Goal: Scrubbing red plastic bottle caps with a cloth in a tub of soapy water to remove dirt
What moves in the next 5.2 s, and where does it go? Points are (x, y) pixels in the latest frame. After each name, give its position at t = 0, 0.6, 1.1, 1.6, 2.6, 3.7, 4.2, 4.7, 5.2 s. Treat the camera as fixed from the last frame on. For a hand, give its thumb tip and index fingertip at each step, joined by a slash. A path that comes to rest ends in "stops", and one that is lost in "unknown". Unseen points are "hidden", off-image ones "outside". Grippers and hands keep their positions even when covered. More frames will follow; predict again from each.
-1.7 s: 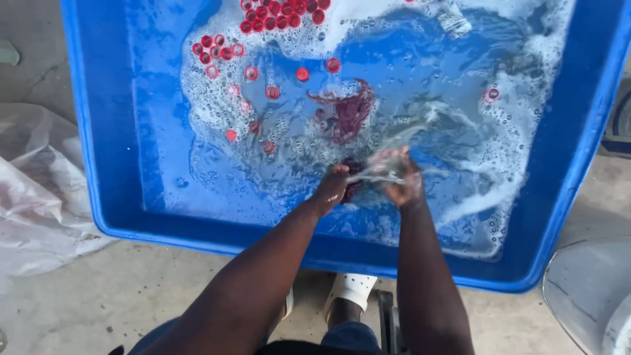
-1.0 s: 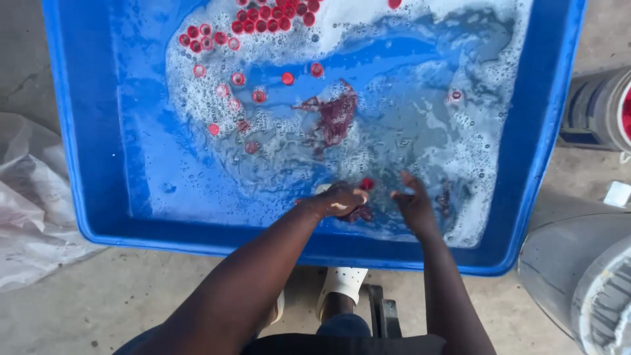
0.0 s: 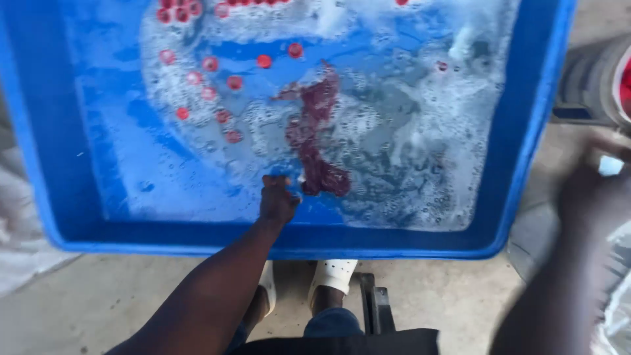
dark purple cloth: (324, 176) (324, 176) (324, 176) (324, 176) hidden (194, 130) (186, 135) (236, 125) (276, 115)
handful of red bottle caps: hidden (296, 155) (303, 153) (308, 158) (170, 214) (158, 82) (153, 97) (100, 99) (122, 107)
left hand: (299, 198)/(289, 184) (299, 158)/(300, 150) (298, 143)/(309, 148) (305, 149)/(311, 152) (67, 155)/(188, 161) (148, 77)/(162, 80) (139, 90)/(150, 93) (107, 102)/(103, 52) (54, 77)/(154, 80)
right hand: (556, 111)/(596, 88) (410, 103)/(421, 102) (344, 148)/(343, 130) (368, 164)/(369, 162) unknown

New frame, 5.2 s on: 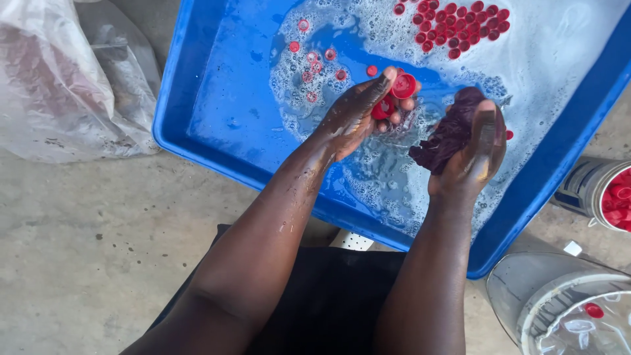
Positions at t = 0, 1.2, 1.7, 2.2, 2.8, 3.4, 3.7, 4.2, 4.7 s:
dark purple cloth: (452, 130) (437, 133) (438, 126) (443, 128) (433, 132) (434, 132) (428, 135) (443, 129) (425, 128)
handful of red bottle caps: (395, 95) (405, 94) (405, 115) (407, 111) (399, 106) (406, 110) (414, 109) (410, 107) (391, 107)
left hand: (390, 71)/(412, 86) (403, 88)/(420, 79) (413, 97)/(427, 92) (407, 92)/(423, 103) (394, 82)/(402, 111) (400, 89)/(412, 105) (407, 103)/(424, 81) (410, 94)/(421, 84) (415, 99)/(421, 88)
right hand: (491, 111)/(472, 102) (435, 108)/(438, 102) (438, 99)/(439, 98) (435, 101)/(438, 102) (416, 108)/(421, 107) (434, 105)/(438, 99) (425, 108)/(435, 103) (443, 102)/(449, 97) (426, 100)/(435, 97)

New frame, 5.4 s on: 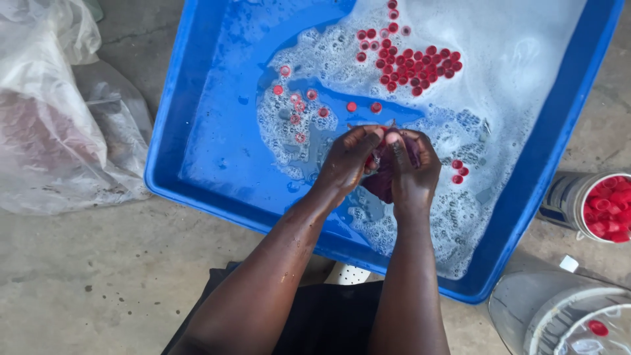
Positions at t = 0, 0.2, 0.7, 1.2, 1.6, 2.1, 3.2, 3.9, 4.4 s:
dark purple cloth: (386, 168) (386, 174) (381, 172) (393, 161) (386, 157) (387, 160) (398, 155) (390, 158) (407, 158)
handful of red bottle caps: (376, 150) (382, 144) (380, 135) (373, 150) (365, 150) (367, 146) (373, 145) (361, 136) (351, 129)
left hand: (379, 131)/(387, 129) (380, 135)/(388, 131) (373, 132)/(383, 128) (379, 137)/(385, 129) (368, 127)/(379, 124) (367, 127)/(377, 125) (371, 128)/(377, 141) (352, 115)/(367, 125) (340, 111)/(356, 118)
right hand: (394, 136)/(393, 135) (398, 135)/(390, 133) (394, 133)/(383, 129) (397, 138)/(396, 129) (404, 137)/(411, 132) (388, 138)/(389, 134) (386, 141)/(389, 138) (390, 150)/(398, 150) (433, 152)/(441, 155)

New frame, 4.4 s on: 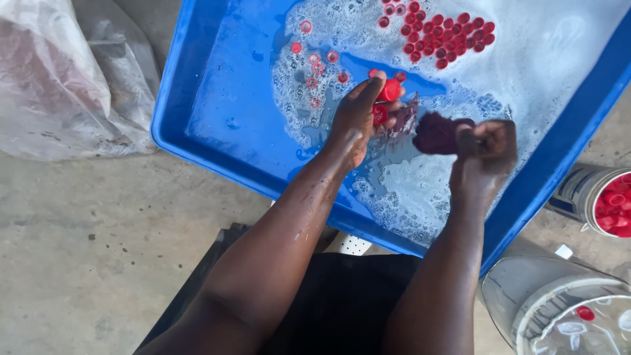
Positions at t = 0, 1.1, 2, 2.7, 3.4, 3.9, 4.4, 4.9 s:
dark purple cloth: (440, 135) hidden (398, 186) (403, 99) (453, 113) (398, 133) (429, 135) (430, 117)
handful of red bottle caps: (386, 99) (406, 116) (406, 110) (416, 107) (426, 104) (395, 91) (409, 99) (399, 98)
left hand: (378, 77)/(392, 86) (404, 92)/(411, 102) (402, 82)/(414, 96) (416, 96)/(425, 96) (423, 93)/(437, 108) (386, 76)/(396, 70) (392, 85)/(402, 67) (401, 78)/(405, 102)
right hand: (469, 131)/(479, 135) (428, 154)/(427, 143) (406, 184)/(408, 176) (399, 111)/(407, 93) (433, 130)/(480, 73) (380, 136)/(387, 107) (426, 117)/(423, 105) (419, 108)/(434, 98)

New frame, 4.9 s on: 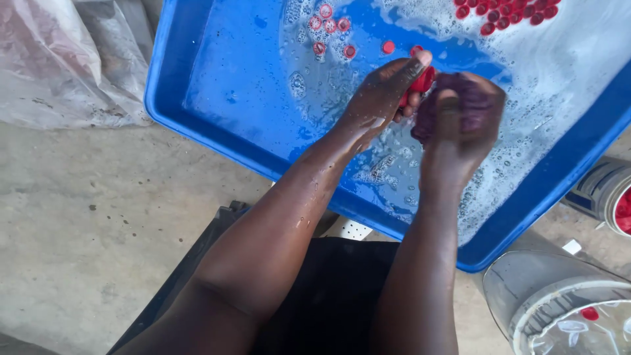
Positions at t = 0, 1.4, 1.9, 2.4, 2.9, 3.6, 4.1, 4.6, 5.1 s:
dark purple cloth: (454, 108) (439, 121) (462, 121) (436, 138) (466, 141) (476, 136) (465, 134) (457, 128) (464, 132)
handful of red bottle caps: (419, 84) (428, 86) (426, 111) (429, 104) (420, 99) (442, 106) (452, 107) (448, 94) (454, 100)
left hand: (424, 61)/(425, 88) (425, 72)/(437, 80) (426, 84)/(415, 118) (435, 97)/(442, 81) (426, 68)/(449, 81) (444, 94)/(451, 91) (447, 96)/(458, 95) (443, 91)/(454, 93) (441, 104)/(447, 111)
right hand: (442, 98)/(461, 87) (455, 100)/(459, 90) (455, 100)/(456, 98) (437, 114)/(437, 110) (478, 120)/(475, 113) (542, 121)/(502, 98) (518, 108)/(494, 102) (472, 96)/(479, 95) (495, 107)/(494, 102)

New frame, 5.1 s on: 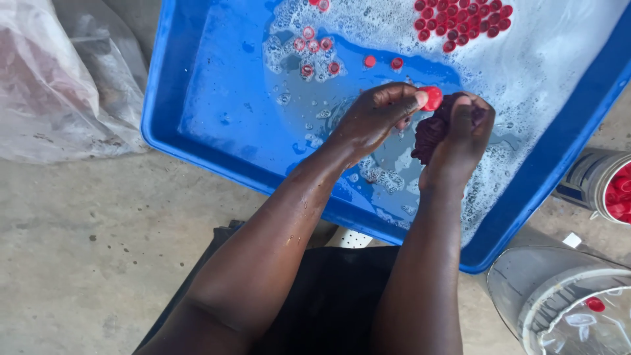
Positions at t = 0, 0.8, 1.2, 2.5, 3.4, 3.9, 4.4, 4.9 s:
dark purple cloth: (440, 126) (443, 122) (425, 141) (429, 108) (440, 115) (457, 119) (450, 112) (436, 129)
handful of red bottle caps: (428, 99) (404, 113) (425, 110) (398, 91) (408, 102) (397, 92) (405, 98) (401, 119)
left hand: (416, 102)/(423, 109) (426, 127)/(418, 116) (433, 124)/(429, 117) (399, 70)/(410, 82) (406, 72)/(416, 95) (394, 76)/(410, 85) (399, 89)/(409, 88) (405, 117)/(399, 121)
right hand: (464, 101)/(464, 96) (435, 100)/(438, 100) (455, 103)/(434, 105) (422, 97)/(429, 91) (432, 99)/(437, 99) (513, 132)/(514, 126) (577, 100)/(567, 102) (377, 159)/(380, 142)

